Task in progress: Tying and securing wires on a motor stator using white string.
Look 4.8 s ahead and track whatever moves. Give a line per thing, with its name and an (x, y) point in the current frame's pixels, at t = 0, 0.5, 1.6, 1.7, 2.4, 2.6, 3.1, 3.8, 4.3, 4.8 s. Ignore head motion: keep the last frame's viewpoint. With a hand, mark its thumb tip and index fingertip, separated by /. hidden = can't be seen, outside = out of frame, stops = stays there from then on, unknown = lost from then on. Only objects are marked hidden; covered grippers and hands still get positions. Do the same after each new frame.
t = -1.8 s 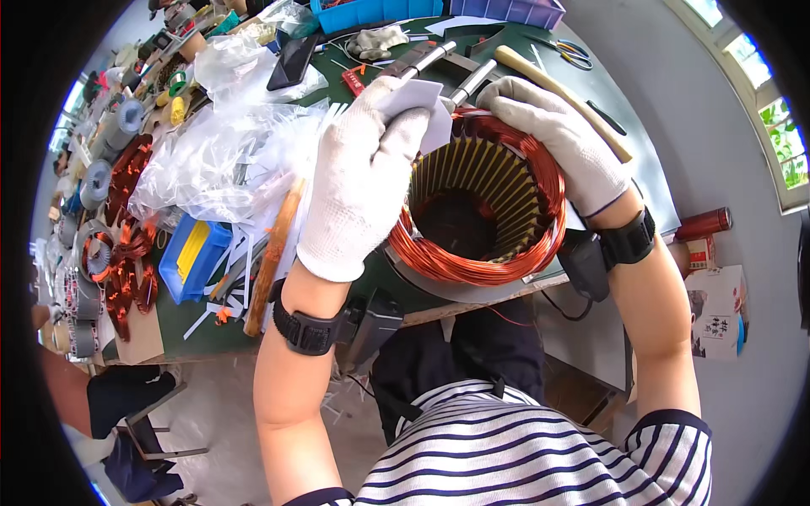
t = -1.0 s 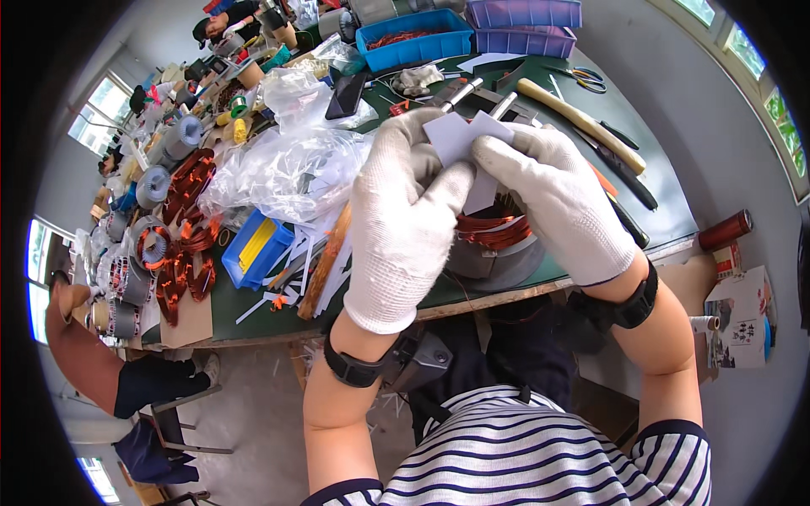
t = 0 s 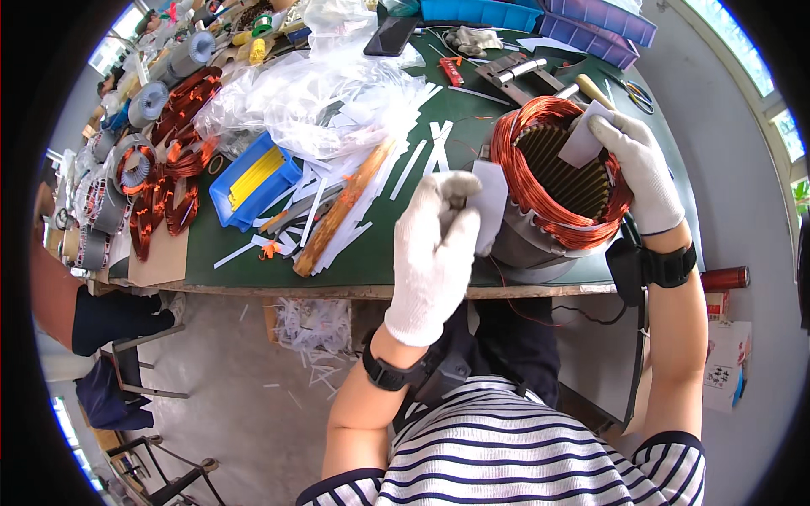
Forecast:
motor stator with copper windings: (554, 187) (554, 183) (552, 172) (557, 174) (550, 172) (551, 173) (553, 171) (550, 172) (556, 171) (546, 174)
left hand: (471, 215)/(476, 188) (476, 168)/(472, 143) (483, 118)/(483, 117) (488, 121)/(487, 116) (488, 104)/(490, 96) (480, 116)/(479, 103) (474, 94)/(471, 86) (494, 96)/(494, 85) (497, 107)/(500, 92) (500, 106)/(506, 91)

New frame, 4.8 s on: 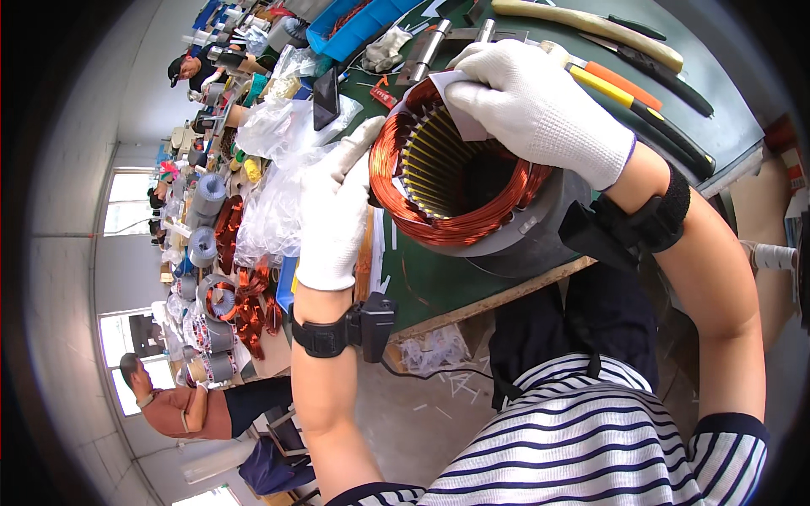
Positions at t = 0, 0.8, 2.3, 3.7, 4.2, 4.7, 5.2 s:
motor stator with copper windings: (468, 171) (468, 166) (486, 174) (491, 153) (495, 158) stops
white insulation paper piece: (461, 106) (463, 107) (450, 89) hidden (394, 137) (393, 139) hidden
white insulation paper piece: hidden hidden hidden (532, 106) (506, 103) stops
left hand: (375, 151)/(383, 121) (377, 149)/(390, 114) (441, 107)/(436, 84) (412, 189)/(412, 177) (390, 154)/(386, 139) (389, 159)/(396, 130) (391, 142)/(400, 114)
right hand: (456, 90)/(458, 88) (459, 89)/(466, 99) (441, 73)/(442, 84) (516, 79)/(511, 91) (485, 94)/(485, 104) (481, 89)/(477, 96) (483, 88)/(478, 87)

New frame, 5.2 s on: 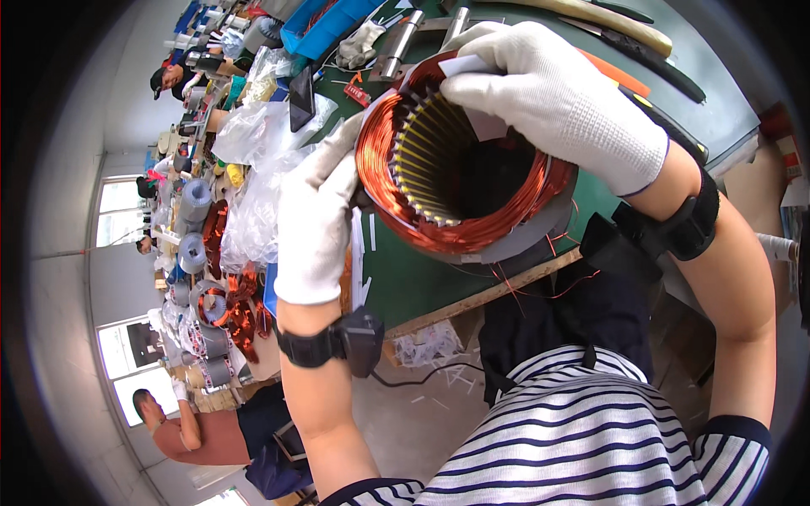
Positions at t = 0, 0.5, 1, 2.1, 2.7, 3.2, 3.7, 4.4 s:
motor stator with copper windings: (466, 162) (468, 156) (466, 165) (463, 176) (468, 177) (501, 186) (479, 162) (473, 177)
white insulation paper piece: (475, 99) (474, 96) (463, 87) hidden hidden (468, 105) (336, 161) (430, 256)
left hand: (354, 148)/(365, 115) (358, 149)/(365, 113) (366, 141)/(380, 101) (361, 145)/(372, 103) (368, 150)/(386, 112) (460, 119)/(412, 55) (321, 181)/(343, 154) (416, 270)/(411, 260)
right hand: (448, 84)/(445, 82) (450, 88)/(455, 91) (454, 94)/(456, 81) (453, 129)/(460, 125) (448, 128)/(460, 119) (454, 58)/(436, 63) (442, 69)/(425, 55) (538, 111)/(499, 66)

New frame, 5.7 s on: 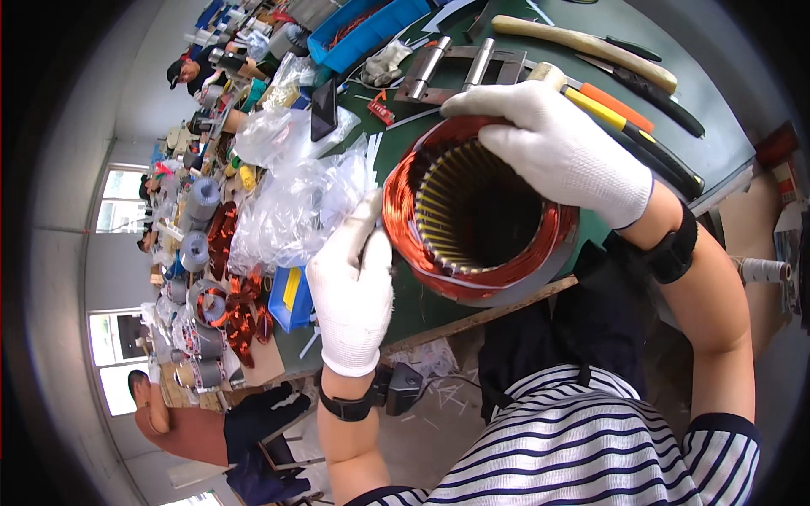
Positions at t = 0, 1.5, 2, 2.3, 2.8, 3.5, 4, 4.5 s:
motor stator with copper windings: (481, 209) (479, 225) (479, 221) (483, 222) (485, 201) (483, 214) (530, 216) (530, 216)
left hand: (369, 219)/(374, 185) (384, 214)/(378, 180) (376, 218)/(375, 178) (401, 177)/(391, 149) (399, 158)/(389, 144) (395, 161)/(398, 119) (637, 340)/(651, 317) (776, 301)/(780, 272)
right hand: (492, 126)/(456, 107) (471, 141)/(403, 140) (473, 141)/(408, 144) (463, 137)/(433, 120) (479, 110)/(455, 94) (481, 156)/(468, 126) (758, 275)/(781, 294) (786, 309)/(775, 269)

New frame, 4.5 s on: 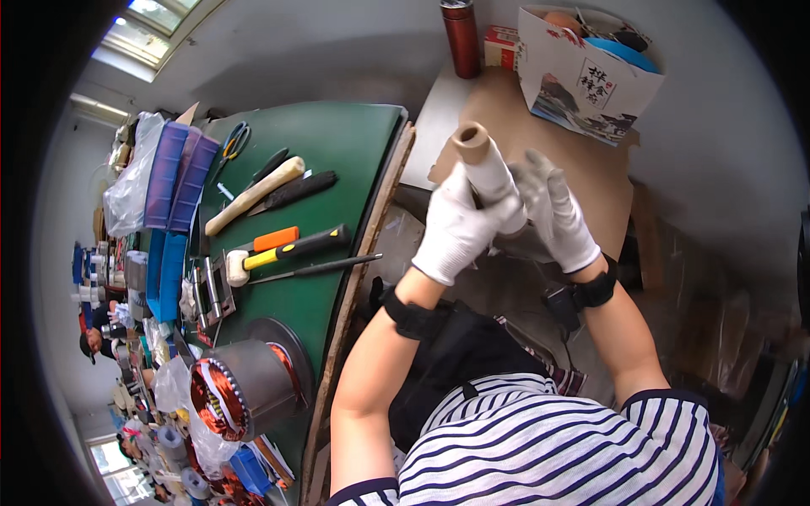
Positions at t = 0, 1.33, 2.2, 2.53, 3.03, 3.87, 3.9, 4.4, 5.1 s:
spool of white string: (489, 175) (494, 155) (528, 143) (528, 143) (499, 236) (442, 260) (440, 261) (414, 272) (414, 272)
left hand: (519, 199)/(502, 169) (494, 147)/(498, 153) (518, 127)/(515, 108) (390, 23)/(390, 23) (433, 86)/(448, 90) (475, 196)/(451, 199) (461, 193)/(441, 195) (428, 373)/(418, 349) (330, 489)/(328, 468)
right hand: (545, 184)/(510, 166) (651, 265)/(645, 271) (598, 206)/(594, 205) (649, 356)/(650, 353) (513, 257)/(524, 218) (507, 268)/(476, 236) (514, 261)/(489, 241) (610, 211)/(606, 219) (479, 214)/(485, 228)

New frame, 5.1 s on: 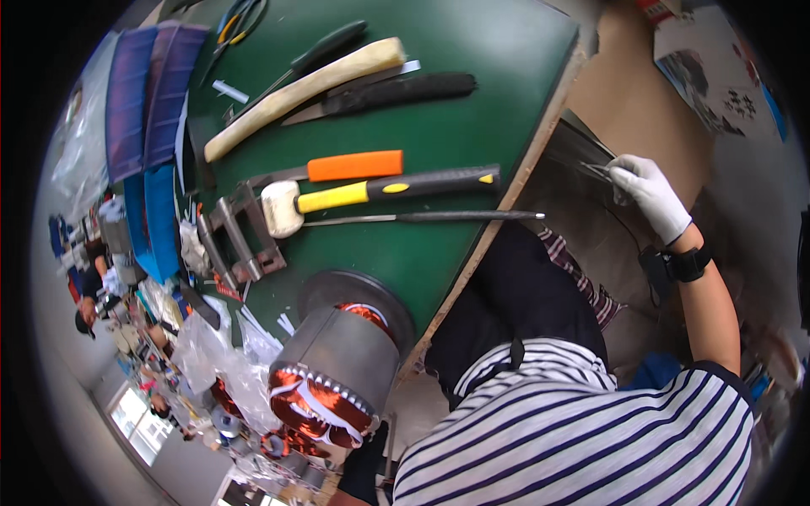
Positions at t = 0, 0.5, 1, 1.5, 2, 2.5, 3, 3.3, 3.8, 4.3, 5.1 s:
spool of white string: (525, 207) (525, 207) hidden hidden hidden hidden (570, 193) (631, 384) outside (148, 94) (181, 26)
left hand: (390, 417)/(383, 394) (466, 366)/(468, 344) (465, 253)/(460, 211) (428, 205)/(429, 151) (413, 199)/(409, 139) (433, 228)/(421, 166) (474, 223)/(473, 176) (590, 291)/(617, 255) (517, 405)/(495, 379) (290, 388)/(258, 356) (292, 381)/(262, 357)
right hand: (612, 169)/(609, 180) (579, 198)/(576, 199) (514, 178)/(517, 177) (466, 110)/(467, 110) (464, 110)/(463, 111) (489, 141)/(485, 140) (562, 212)/(559, 208) (633, 284)/(630, 283) (622, 349)/(612, 302) (195, 3)/(222, 10) (185, 8)/(211, 0)

